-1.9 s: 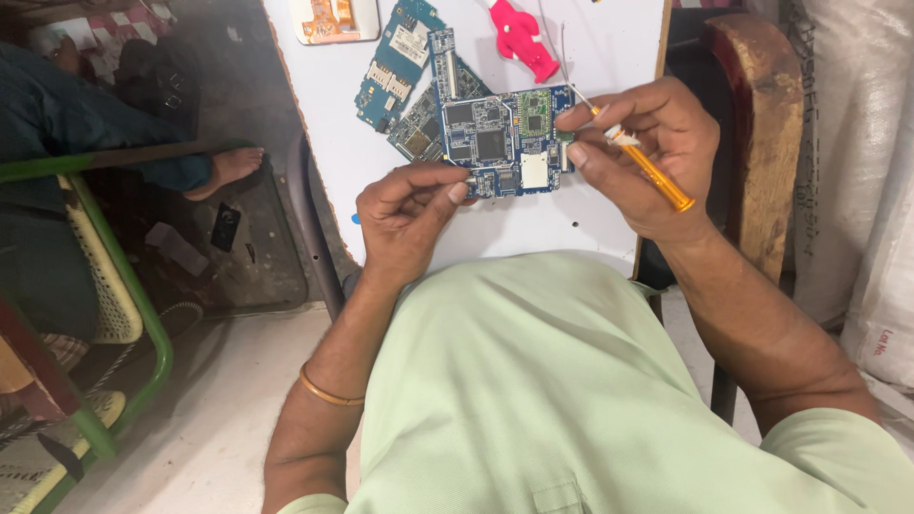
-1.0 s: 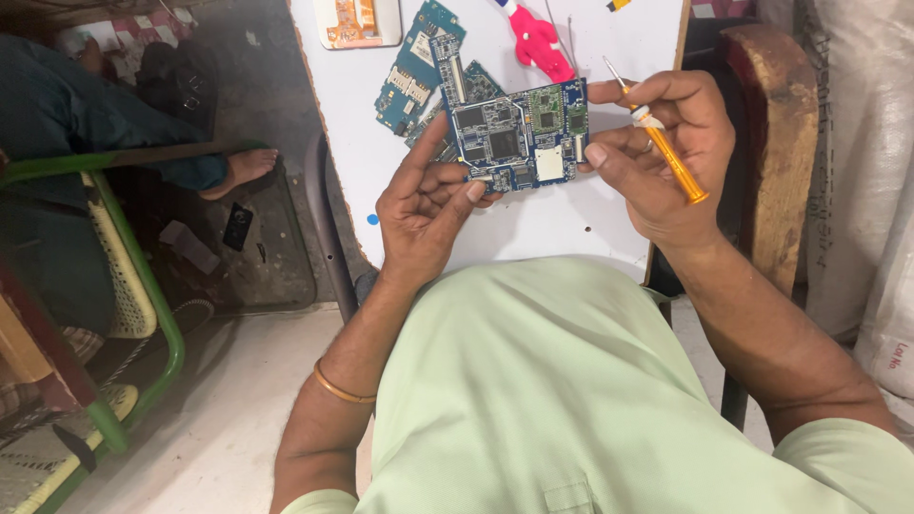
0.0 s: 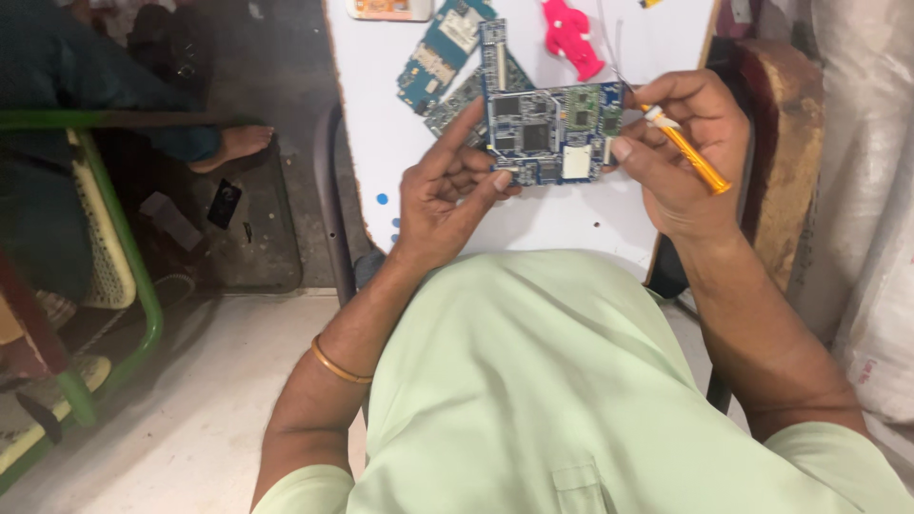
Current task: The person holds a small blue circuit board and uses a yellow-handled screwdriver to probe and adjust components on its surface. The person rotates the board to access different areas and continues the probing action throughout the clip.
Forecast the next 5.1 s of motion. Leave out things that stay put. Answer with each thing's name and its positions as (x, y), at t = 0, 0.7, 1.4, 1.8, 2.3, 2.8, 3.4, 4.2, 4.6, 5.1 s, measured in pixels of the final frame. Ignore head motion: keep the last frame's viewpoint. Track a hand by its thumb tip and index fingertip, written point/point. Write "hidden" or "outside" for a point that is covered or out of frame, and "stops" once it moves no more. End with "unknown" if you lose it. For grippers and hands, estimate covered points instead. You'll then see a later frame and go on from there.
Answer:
yellow-handled screwdriver: (683, 144) (678, 161) (666, 168) (662, 173) (663, 170) (671, 173) (675, 170) (684, 168) (675, 174) (688, 172)
left hand: (503, 176)/(477, 100) (508, 187)/(480, 111) (503, 182)/(476, 108) (505, 185)/(478, 108) (507, 187)/(476, 108) (502, 185)/(480, 108) (497, 175)/(481, 118) (494, 171)/(473, 111) (498, 174)/(481, 120) (487, 163)/(496, 133)
right hand: (618, 143)/(646, 100) (609, 153)/(629, 126) (590, 148)/(613, 119) (590, 152)/(608, 132) (592, 147)/(610, 129) (601, 142)/(619, 124) (607, 145)/(629, 130) (614, 155)/(637, 132) (603, 151)/(633, 132) (620, 146)/(641, 136)

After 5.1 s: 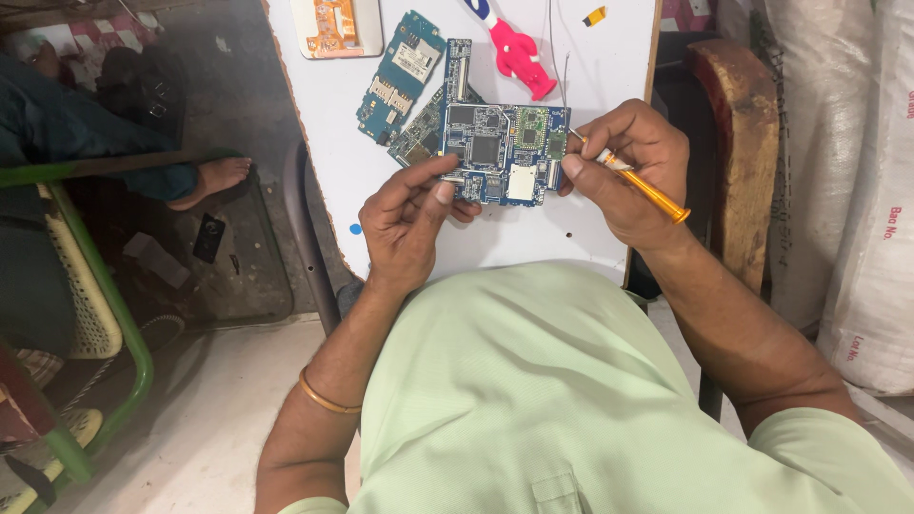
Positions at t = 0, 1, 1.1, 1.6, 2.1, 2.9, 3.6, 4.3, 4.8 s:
blue L-shaped circuit board: (501, 148) (496, 146) (496, 148) (494, 141) (494, 149) (490, 162) (478, 164) (475, 157) (472, 157)
left hand: (447, 189)/(453, 160) (448, 195)/(417, 123) (451, 194)/(424, 123) (450, 189)/(421, 113) (453, 198)/(428, 137) (443, 178)/(449, 145) (435, 166)/(448, 142) (428, 163)/(437, 136) (427, 165)/(435, 137)
right hand: (570, 162)/(589, 151) (557, 155)/(583, 152) (557, 153)/(579, 148) (567, 158)/(585, 150) (561, 160)/(586, 150) (558, 174)/(584, 157) (559, 193)/(577, 176) (582, 173)/(577, 175) (560, 184)/(577, 164)

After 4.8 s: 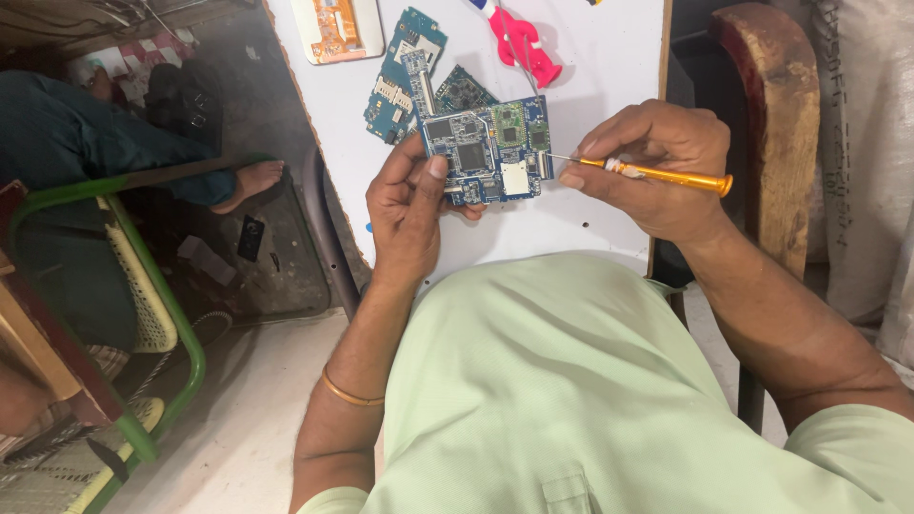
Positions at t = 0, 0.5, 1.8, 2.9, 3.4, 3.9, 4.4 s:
blue L-shaped circuit board: (484, 150) (489, 151) (495, 126) (522, 146) (542, 157) (535, 157) (462, 182)
yellow-handled screwdriver: (653, 173) (655, 171) (589, 231) (655, 175) (671, 159) (665, 169) (684, 156)
left hand: (437, 161)/(447, 131) (440, 162)/(451, 132) (472, 171)/(459, 132) (478, 178)/(464, 137) (510, 223)/(467, 131) (494, 200)/(472, 131) (413, 173)/(424, 149)
right hand: (576, 174)/(593, 152) (574, 168)/(594, 155) (523, 208)/(541, 195) (589, 137)/(618, 119) (591, 139)/(619, 131) (591, 143)/(616, 126) (622, 132)/(651, 106)

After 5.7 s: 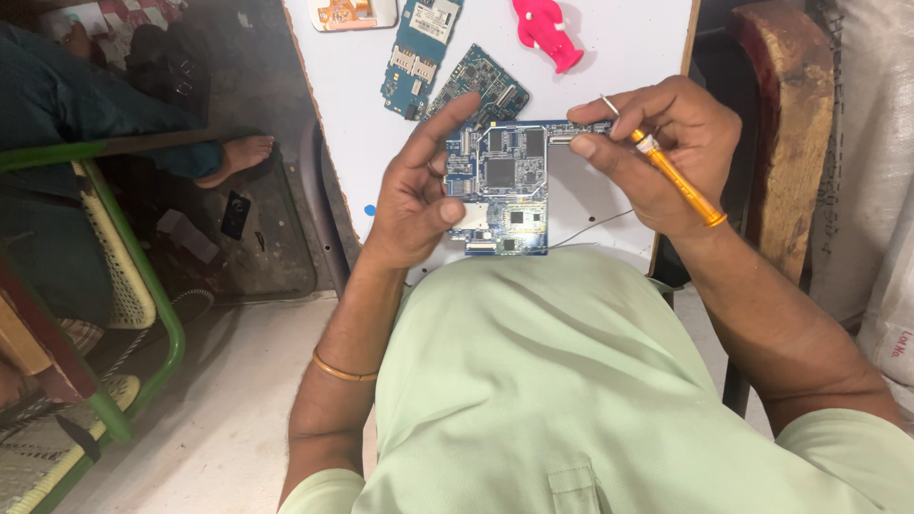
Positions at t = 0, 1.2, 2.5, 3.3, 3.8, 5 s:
blue L-shaped circuit board: (500, 183) (474, 165) (485, 170) (477, 168) (495, 188) (480, 163)
yellow-handled screwdriver: (668, 171) (625, 191) (611, 178) (646, 168) (643, 166) (661, 142)
left hand: (465, 205)/(470, 100) (464, 162)/(453, 110) (474, 169)/(463, 119) (464, 171)/(451, 120) (488, 190)/(481, 138) (486, 191)/(447, 96)
right hand: (584, 138)/(617, 135) (570, 182)/(574, 146) (573, 158)/(579, 144) (607, 138)/(608, 125) (569, 157)/(592, 120) (597, 125)/(621, 90)

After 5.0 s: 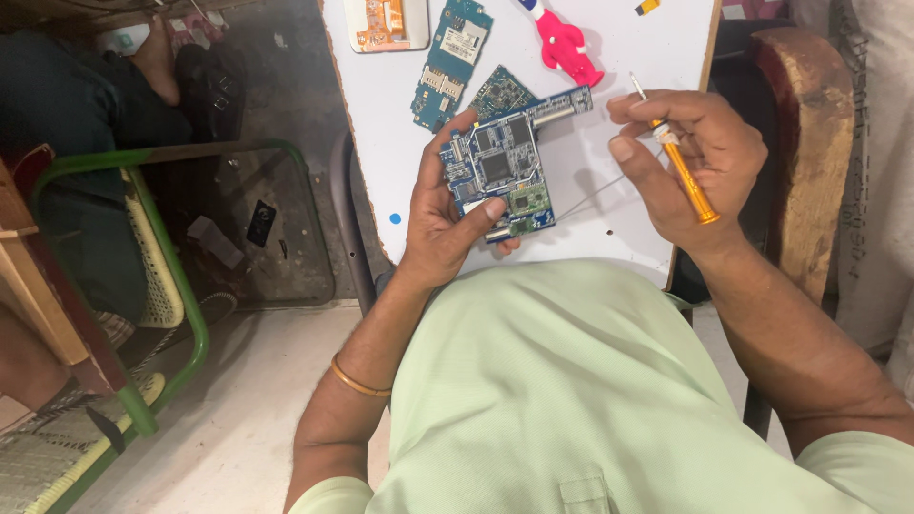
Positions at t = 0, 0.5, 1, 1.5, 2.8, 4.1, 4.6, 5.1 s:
blue L-shaped circuit board: (498, 176) (511, 172) (516, 176) (502, 174) (526, 181) (538, 174) (533, 174) (527, 182)
yellow-handled screwdriver: (677, 160) (638, 194) (636, 184) (689, 190) (679, 162) (690, 153) (686, 154) (676, 161)
left hand: (503, 203)/(468, 112) (508, 201)/(476, 111) (512, 205)/(487, 121) (498, 200)/(470, 110) (535, 261)/(484, 113) (512, 246)/(484, 125) (513, 236)/(474, 132) (493, 216)/(476, 131)
right hand: (613, 142)/(638, 109) (604, 165)/(615, 152) (601, 160)/(606, 155) (645, 150)/(650, 137) (614, 137)/(648, 110) (628, 134)/(672, 105) (624, 134)/(666, 105) (615, 143)/(652, 114)

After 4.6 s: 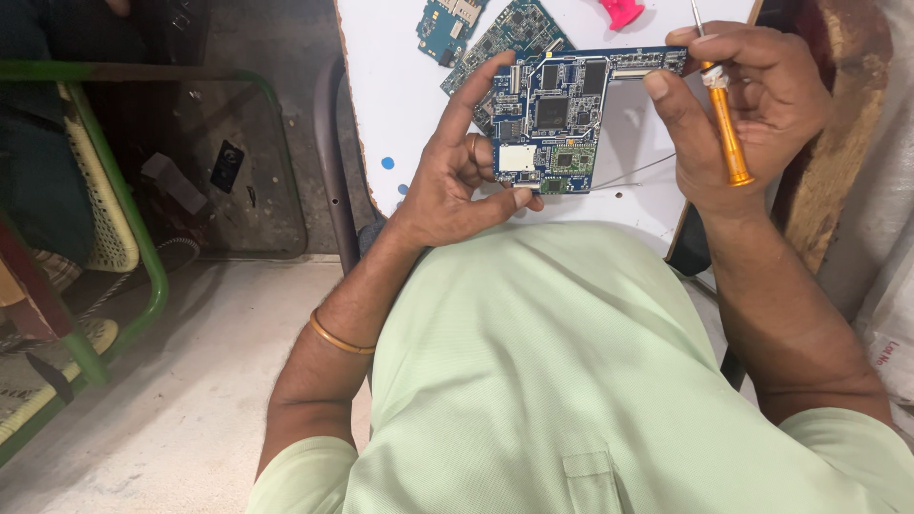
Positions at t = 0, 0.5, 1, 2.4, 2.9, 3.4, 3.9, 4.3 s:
yellow-handled screwdriver: (721, 109) (711, 115) (708, 117) (717, 117) (718, 108) (693, 116) (708, 114) (703, 115)
left hand: (520, 189)/(490, 63) (503, 164)/(491, 64) (518, 165)/(493, 62) (527, 182)/(496, 62) (539, 206)/(503, 50) (535, 202)/(495, 44) (536, 202)/(494, 53) (542, 211)/(502, 42)
right hand: (656, 82)/(708, 51) (646, 90)/(693, 58) (641, 89)/(688, 61) (654, 83)/(698, 57) (656, 74)/(701, 44) (641, 86)/(666, 71) (651, 76)/(678, 64) (645, 74)/(672, 60)

